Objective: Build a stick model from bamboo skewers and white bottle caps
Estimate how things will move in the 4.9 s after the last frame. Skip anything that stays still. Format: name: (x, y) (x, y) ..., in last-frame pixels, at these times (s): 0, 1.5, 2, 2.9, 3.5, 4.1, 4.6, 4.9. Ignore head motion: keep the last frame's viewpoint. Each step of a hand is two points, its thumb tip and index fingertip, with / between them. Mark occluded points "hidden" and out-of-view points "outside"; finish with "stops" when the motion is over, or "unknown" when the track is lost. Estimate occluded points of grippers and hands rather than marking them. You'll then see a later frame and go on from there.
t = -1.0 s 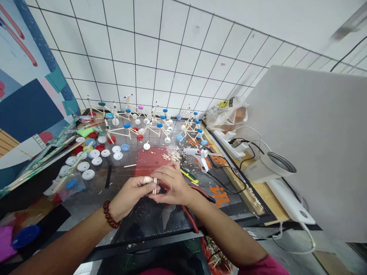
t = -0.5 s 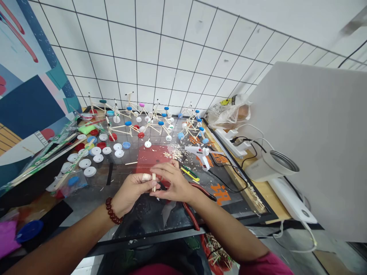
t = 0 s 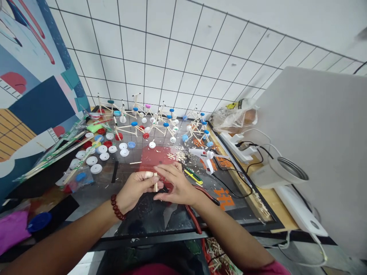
stick model with blue and white caps: (165, 129) (165, 129) (165, 129) (165, 129) (165, 129) (174, 116) (198, 102) (200, 103)
right hand: (155, 200)/(155, 169) (156, 192)/(154, 173) (155, 191)/(155, 169) (163, 176)/(158, 171) (169, 132)/(168, 130) (181, 119)/(179, 118) (203, 108)/(203, 108) (207, 108)/(207, 108)

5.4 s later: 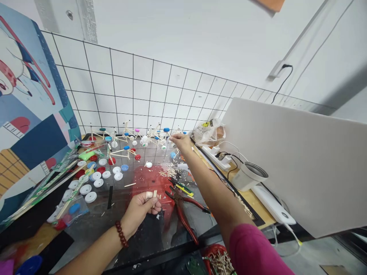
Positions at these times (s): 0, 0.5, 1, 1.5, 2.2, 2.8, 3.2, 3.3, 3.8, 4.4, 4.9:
stick model with blue and white caps: (164, 136) (156, 144) (155, 148) stops
left hand: (161, 197)/(160, 200) (161, 195)/(161, 202) (161, 197)/(160, 202) (156, 194)/(156, 196) (160, 199)/(161, 203) (159, 197)/(158, 200) (159, 195)/(157, 198) (159, 195)/(156, 198) (157, 194)/(156, 197) (160, 196)/(159, 202) (156, 190)/(157, 198)
right hand: (170, 137)/(170, 138) (159, 147)/(159, 147) (165, 166)/(159, 159) (162, 219)/(157, 189) (152, 211)/(149, 193) (152, 215)/(150, 186) (151, 210)/(149, 185) (151, 210)/(151, 183) (152, 210)/(150, 184) (153, 192)/(155, 196) (155, 207)/(152, 185)

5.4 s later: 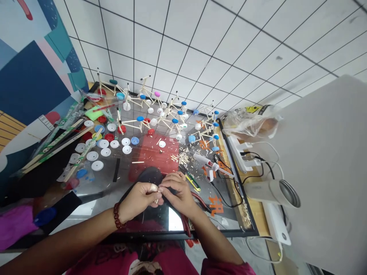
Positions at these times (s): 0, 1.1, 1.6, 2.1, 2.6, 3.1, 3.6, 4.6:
red-handled pliers: (194, 205) (190, 196) (184, 204) (179, 202) (182, 206) (180, 206) (177, 206) (176, 203)
left hand: (166, 194)/(163, 199) (163, 194)/(159, 193) (162, 194)/(161, 193) (161, 193)/(161, 189) (163, 194)/(159, 199) (164, 191)/(157, 202) (163, 192)/(156, 201) (163, 194)/(155, 206)
right hand: (161, 189)/(160, 188) (190, 206)/(189, 210) (184, 233)/(177, 214) (185, 238)/(172, 210) (192, 242)/(178, 226) (189, 240)/(174, 225) (185, 242)/(176, 229) (174, 219)/(174, 217)

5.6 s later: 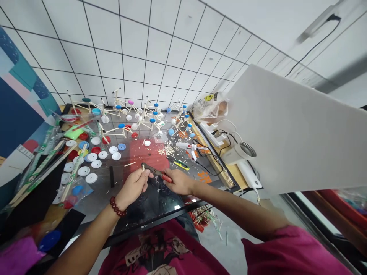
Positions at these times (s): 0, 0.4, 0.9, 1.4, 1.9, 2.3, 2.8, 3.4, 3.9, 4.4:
pair of short bamboo sticks: (143, 168) (136, 165) (140, 169) (150, 175) (152, 178) (153, 182) (152, 175) (154, 181) (152, 178) (150, 178)
left hand: (150, 170)/(152, 177) (143, 165)/(141, 175) (147, 167)/(149, 169) (156, 174)/(157, 183) (159, 181)/(161, 192) (158, 178)/(160, 183) (158, 180)/(160, 183) (158, 178)/(160, 181) (156, 175)/(157, 178) (154, 174)/(155, 175)
right hand: (165, 182)/(165, 180) (160, 177)/(158, 172) (162, 179)/(172, 169) (160, 175)/(157, 173) (151, 173)/(151, 178) (150, 174)/(148, 173) (151, 189)/(146, 168) (153, 173)/(152, 175) (152, 186)/(147, 171) (152, 194)/(149, 162)

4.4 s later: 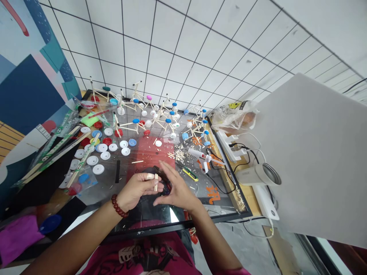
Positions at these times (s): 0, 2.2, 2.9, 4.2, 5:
pair of short bamboo sticks: (156, 183) hidden hidden (137, 167) (137, 167)
red-handled pliers: hidden (181, 184) (198, 192) stops
single short bamboo stick: (138, 162) hidden (155, 167) (154, 174) (160, 175)
right hand: (155, 200)/(158, 166) (187, 199)/(185, 194) (173, 155)/(172, 155) (160, 164)/(159, 165) (174, 164)/(169, 165)

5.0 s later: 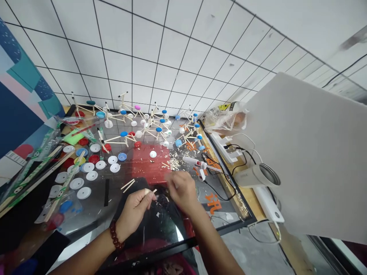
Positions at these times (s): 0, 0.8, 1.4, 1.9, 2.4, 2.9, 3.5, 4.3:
pair of short bamboo sticks: (128, 185) (128, 185) (128, 185) (133, 186) (125, 177) (121, 176) (124, 177) (126, 180)
red-handled pliers: (195, 207) (195, 207) (195, 207) (185, 204) (209, 207) stops
single short bamboo stick: (153, 192) (143, 196) (141, 199) hidden hidden hidden hidden hidden
left hand: (154, 192)/(155, 203) (143, 183)/(146, 180) (146, 191)/(139, 211) (139, 189)/(149, 186) (126, 174)/(136, 171) (113, 168)/(123, 164) (118, 169)/(128, 165) (122, 171)/(129, 168)
right hand: (168, 178)/(162, 179) (150, 187)/(148, 185) (146, 178)/(147, 175) (188, 213)/(184, 202) (186, 225)/(177, 216) (148, 221)/(142, 199) (159, 243)/(155, 207) outside/(130, 247)

